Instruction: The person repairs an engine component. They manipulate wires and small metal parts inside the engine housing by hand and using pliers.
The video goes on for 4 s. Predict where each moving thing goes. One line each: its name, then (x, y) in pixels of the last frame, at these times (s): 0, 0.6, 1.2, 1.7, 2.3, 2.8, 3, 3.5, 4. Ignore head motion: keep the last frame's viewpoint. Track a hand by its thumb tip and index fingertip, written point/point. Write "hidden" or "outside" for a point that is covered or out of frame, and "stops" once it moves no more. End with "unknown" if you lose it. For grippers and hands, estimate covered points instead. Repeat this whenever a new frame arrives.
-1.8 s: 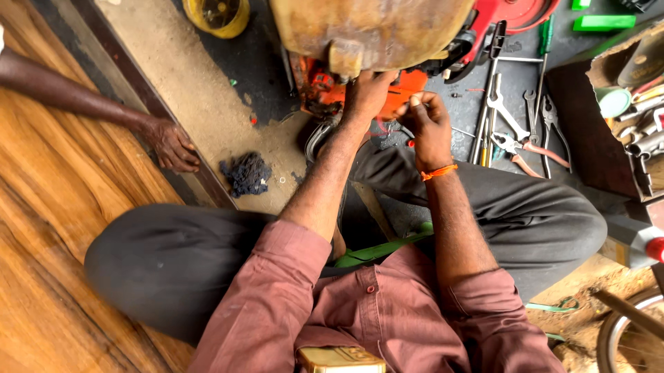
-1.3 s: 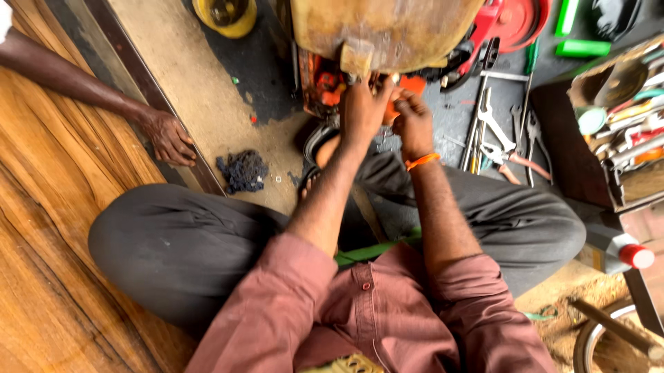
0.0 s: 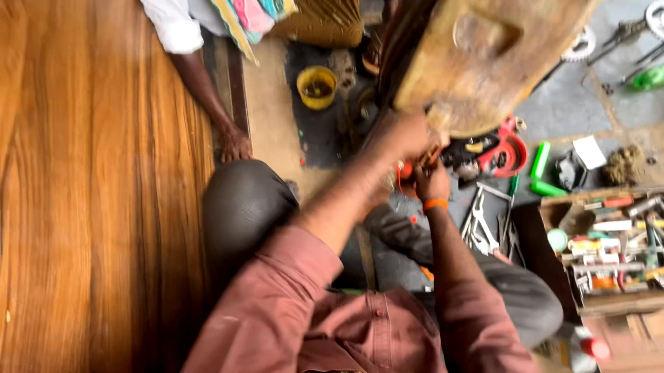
orange sprayer engine with yellowed tank: (462, 93) (459, 117) (463, 121) (498, 157) (438, 126) (432, 122) (431, 124) (439, 134) (442, 133)
left hand: (442, 139)/(418, 131) (374, 44)/(351, 50) (286, 173)/(272, 183) (289, 172)/(278, 180) (283, 163)/(270, 168) (330, 144)/(299, 130) (423, 153)/(418, 143) (433, 157)/(423, 157) (448, 159)/(436, 158)
right hand: (414, 167)/(425, 164) (424, 175)/(432, 177) (434, 179)/(443, 178) (493, 211)/(502, 212) (423, 160)/(438, 155) (431, 161)/(438, 164) (448, 160)/(440, 168) (451, 164)/(446, 167) (452, 163)/(447, 164)

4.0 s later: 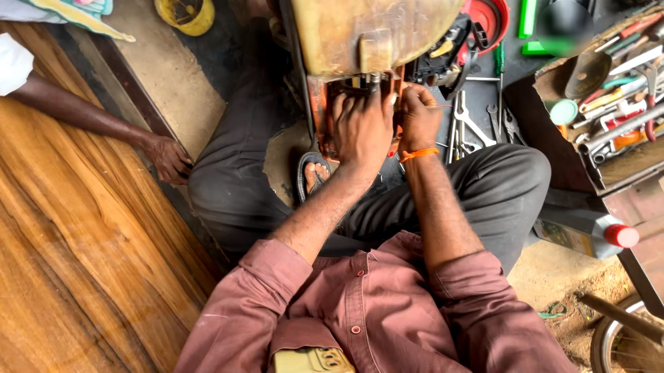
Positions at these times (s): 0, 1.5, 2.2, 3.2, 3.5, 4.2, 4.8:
left hand: (392, 95)/(378, 96) (397, 79)/(380, 87) (399, 83)/(384, 91) stops
right hand: (406, 88)/(401, 90) (402, 95)/(403, 91) (406, 97)/(407, 96) (407, 94)/(396, 99) (402, 95)/(393, 98) (417, 123)/(414, 118) (413, 104)/(412, 98)

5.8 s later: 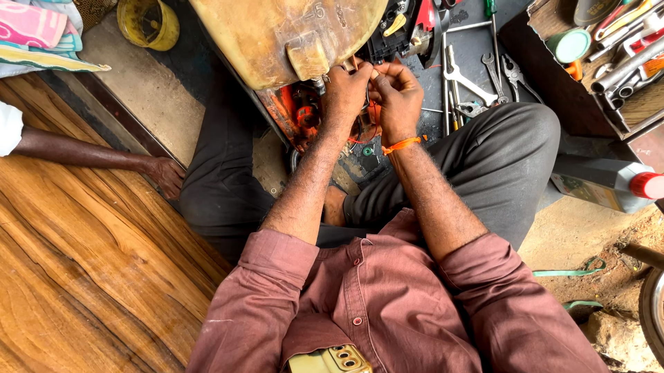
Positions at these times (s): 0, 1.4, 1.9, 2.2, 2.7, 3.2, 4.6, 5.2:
pink-handled pliers: (473, 108) (473, 108) (473, 108) (473, 108) (473, 108) (473, 108) (473, 108) (503, 108)
left hand: (371, 64)/(370, 73) (365, 68)/(353, 75) (371, 66)/(363, 72) (374, 75)/(365, 69) (369, 66)/(366, 72) (373, 68)/(370, 71) (372, 61)/(362, 69) (374, 65)/(360, 70)
right hand: (375, 72)/(377, 70) (379, 70)/(374, 69) (382, 64)/(377, 66) (382, 65)/(378, 66) (384, 65)/(377, 68) (378, 69)/(380, 63) (375, 67)/(383, 61) (489, 107)/(494, 96)

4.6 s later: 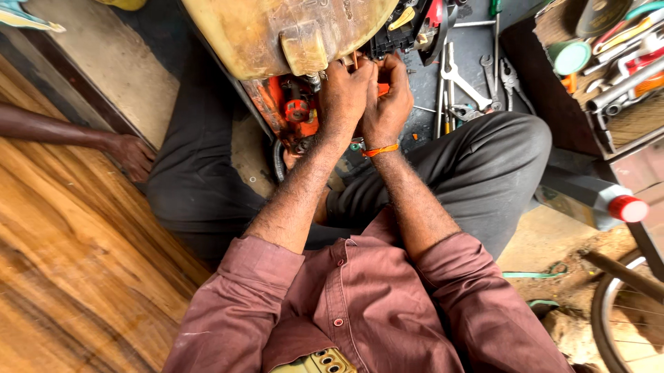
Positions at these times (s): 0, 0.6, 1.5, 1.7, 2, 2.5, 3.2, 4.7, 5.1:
pink-handled pliers: (465, 112) (489, 118) (448, 143) (436, 134) (417, 114) (398, 109) (399, 106) (411, 117) (408, 115)
right hand: (372, 67)/(381, 62) (476, 116)/(482, 105) (443, 142)/(433, 138) (424, 151)/(412, 153) (410, 147)/(412, 119) (393, 140)/(394, 117) (397, 135)/(406, 113) (421, 128)/(401, 127) (422, 125)/(403, 128)

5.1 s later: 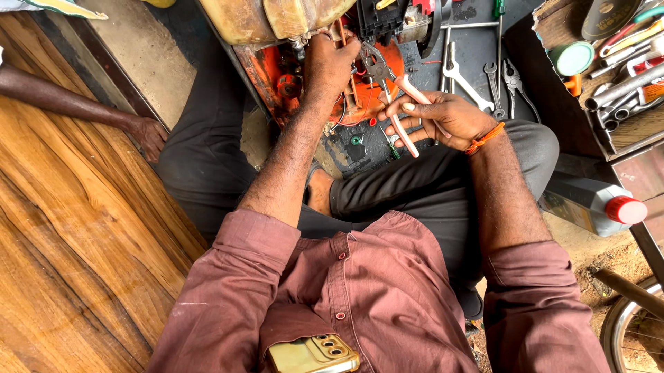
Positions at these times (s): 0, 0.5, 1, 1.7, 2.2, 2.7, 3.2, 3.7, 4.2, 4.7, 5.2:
left hand: (356, 43)/(348, 47) (357, 42)/(347, 51) (357, 40)/(349, 47) (363, 41)/(355, 39) (362, 47)/(357, 46) (360, 47)/(352, 49) (360, 46)/(350, 43) (360, 47)/(356, 46) (362, 45)/(352, 46) (363, 47)/(361, 48) (364, 48)/(362, 50)
right hand: (409, 105)/(392, 108) (407, 101)/(391, 104) (407, 96)/(399, 109) (406, 125)/(396, 108) (417, 106)/(395, 120) (418, 98)/(412, 120) (414, 101)/(405, 122) (397, 115)/(396, 129) (411, 124)/(393, 119) (419, 104)/(400, 121) (418, 99)/(414, 121)

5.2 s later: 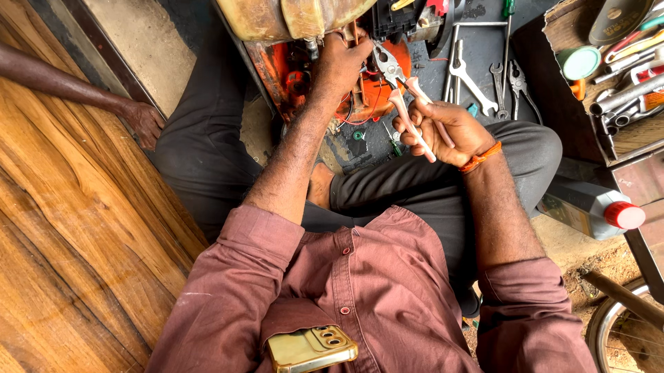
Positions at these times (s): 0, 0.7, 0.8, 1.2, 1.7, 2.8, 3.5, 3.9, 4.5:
pink-handled pliers: (403, 89) (412, 99) (409, 99) (404, 95) (402, 92) (406, 97) (407, 89) (406, 89) (428, 90)
right hand: (425, 99)/(421, 121) (427, 118)/(407, 121) (425, 114)/(399, 122) (430, 104)/(402, 121) (427, 102)/(418, 126) (436, 107)/(406, 121) (436, 93)/(427, 115) (412, 120)/(420, 103) (423, 114)/(429, 114)

